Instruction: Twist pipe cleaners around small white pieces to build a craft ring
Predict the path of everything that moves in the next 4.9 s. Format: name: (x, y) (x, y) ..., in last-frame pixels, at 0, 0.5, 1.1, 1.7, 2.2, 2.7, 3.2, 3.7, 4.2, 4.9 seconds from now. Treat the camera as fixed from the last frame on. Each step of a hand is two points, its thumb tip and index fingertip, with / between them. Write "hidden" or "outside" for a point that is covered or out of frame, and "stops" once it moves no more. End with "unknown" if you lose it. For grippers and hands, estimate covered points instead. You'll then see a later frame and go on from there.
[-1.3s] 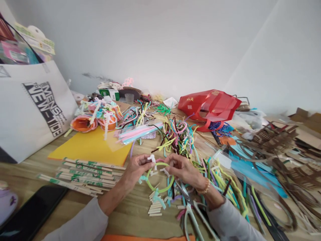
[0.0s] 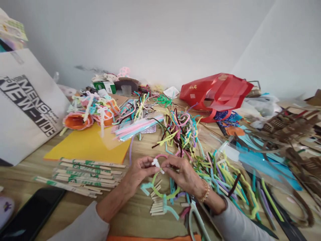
green pipe cleaner ring: (165, 185) (163, 182) (163, 181) (165, 183) (162, 180) (162, 183) (163, 183) (165, 184) (167, 179) (168, 184)
white pipe cleaner piece: (156, 163) (154, 163) (159, 168) (155, 160) (158, 163) (158, 165) (160, 171) (164, 173) (166, 162) (164, 167)
left hand: (162, 170)/(159, 167) (160, 171)/(157, 165) (159, 172)/(161, 172) (160, 168)/(157, 163) (160, 168)/(160, 167) (157, 167)/(159, 167) (158, 170)/(162, 172) (160, 172)/(167, 173) (161, 171)/(164, 171) (162, 170)/(163, 173)
right hand: (164, 170)/(161, 173) (163, 172)/(157, 170) (163, 168)/(165, 173) (165, 171)/(158, 164) (165, 171)/(158, 164) (164, 171)/(157, 164) (161, 170)/(160, 172) (162, 171)/(162, 176) (165, 166)/(168, 172) (163, 169)/(161, 169)

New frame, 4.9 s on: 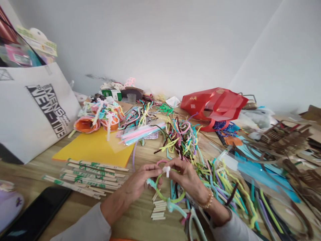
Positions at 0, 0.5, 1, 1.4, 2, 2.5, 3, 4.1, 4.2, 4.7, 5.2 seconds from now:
green pipe cleaner ring: (170, 186) (169, 189) (169, 185) (171, 192) (170, 191) (167, 187) (167, 189) (166, 179) (166, 177) (166, 175) (165, 189)
white pipe cleaner piece: (167, 170) (167, 167) (169, 164) (169, 167) (168, 171) (167, 170) (167, 170) (156, 160) (155, 159) (157, 157) (149, 178)
left hand: (165, 172)/(165, 176) (166, 174)/(163, 179) (164, 175)/(167, 178) (165, 175)/(164, 180) (167, 182)/(162, 184) (163, 179)/(162, 184) (165, 175)/(162, 181) (164, 169)/(160, 168) (163, 167)/(159, 166) (156, 155)/(161, 163) (160, 162)/(164, 173)
right hand: (166, 172)/(164, 171) (166, 172)/(168, 178) (167, 170)/(169, 173) (168, 174)/(168, 174) (168, 180)/(170, 181) (165, 178)/(167, 181) (167, 174)/(167, 179) (172, 170)/(167, 165) (173, 167)/(169, 165) (176, 165)/(174, 169) (171, 174)/(169, 179)

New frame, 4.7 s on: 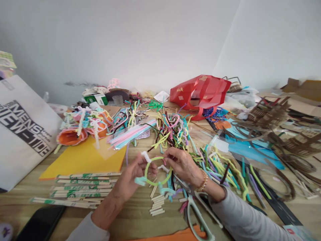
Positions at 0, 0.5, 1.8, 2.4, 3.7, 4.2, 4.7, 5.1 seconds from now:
green pipe cleaner ring: (158, 172) (158, 186) (155, 179) (156, 180) (154, 210) (155, 208) (156, 200) (156, 202)
white pipe cleaner piece: (146, 156) (141, 178) (138, 185) (138, 186) (132, 201) (134, 200) (137, 196) (139, 197)
white pipe cleaner piece: hidden hidden hidden hidden (162, 169) (162, 169) (160, 170) (157, 164)
left hand: (144, 155)/(151, 162) (150, 161)/(157, 170) (150, 167)/(148, 172) (150, 168)/(148, 173) (152, 198)/(151, 199) (154, 196)/(152, 196) (156, 188)/(153, 190) (156, 189)/(154, 190)
right hand: (167, 160)/(166, 164) (163, 170)/(161, 175) (162, 171)/(163, 170) (162, 170)/(163, 169) unknown

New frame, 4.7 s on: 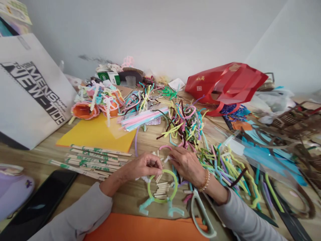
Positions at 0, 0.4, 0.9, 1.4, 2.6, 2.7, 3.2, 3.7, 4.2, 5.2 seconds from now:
white pipe cleaner piece: (168, 159) (170, 153) (175, 154) (177, 152) (183, 150) (183, 150) (174, 154) (167, 160) stops
left hand: (164, 175)/(161, 176) (165, 176)/(161, 177) (165, 176)/(161, 177) (164, 177)/(161, 177) (164, 178)/(161, 178) (164, 178)/(161, 178) (165, 177)/(162, 178) (166, 171)/(163, 174) (166, 171)/(162, 168) (165, 170)/(163, 172)
right hand: (172, 159)/(165, 152) (172, 156)/(172, 154) (173, 152)/(171, 153) (176, 148)/(175, 150) (187, 146)/(182, 146) (186, 146)/(181, 145) (175, 153)/(173, 151) (167, 160)/(168, 160) (166, 161)/(168, 163) (164, 166)/(165, 165)

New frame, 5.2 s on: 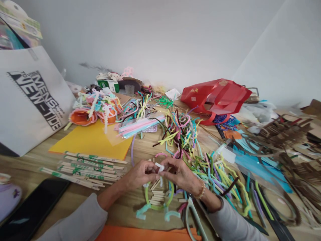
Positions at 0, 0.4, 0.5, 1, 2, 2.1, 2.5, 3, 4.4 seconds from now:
green pipe cleaner ring: (160, 191) (159, 191) (159, 191) (159, 194) (159, 199) (159, 199) (161, 196) (161, 195) (160, 192)
white pipe cleaner piece: (160, 168) (161, 168) (161, 168) (161, 171) (167, 178) (168, 171) (165, 164) (163, 170) (157, 165)
left hand: (160, 178)/(159, 180) (161, 179)/(158, 180) (161, 178)/(158, 180) (160, 181)/(157, 182) (159, 182)/(161, 186) (160, 183)/(161, 187) (162, 182)/(161, 183) (162, 181)/(159, 179) (160, 176)/(158, 172)
right hand: (160, 174)/(161, 173) (161, 171)/(160, 170) (162, 170)/(161, 169) (165, 165)/(161, 169) (167, 181)/(166, 178) (167, 173)/(167, 172) (164, 172)/(167, 171) (163, 176)/(165, 174) (162, 178)/(160, 175)

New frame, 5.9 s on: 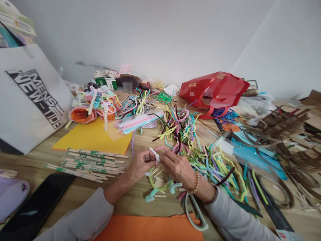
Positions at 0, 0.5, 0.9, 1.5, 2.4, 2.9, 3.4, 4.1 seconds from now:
white pipe cleaner piece: (156, 155) (157, 157) (160, 160) (164, 155) (163, 153) (163, 154) (164, 151) (165, 152)
left hand: (159, 164)/(158, 162) (157, 163)/(159, 164) (159, 162)/(161, 166) (160, 166)/(164, 161) (161, 165)/(162, 166) (160, 163)/(161, 167) (161, 159)/(158, 162) (158, 165)/(161, 165)
right hand: (163, 163)/(157, 158) (163, 163)/(158, 160) (161, 163)/(163, 169) (162, 162)/(165, 167) (163, 162)/(164, 164) (162, 163)/(163, 165) (162, 161)/(164, 163) (163, 161)/(166, 163)

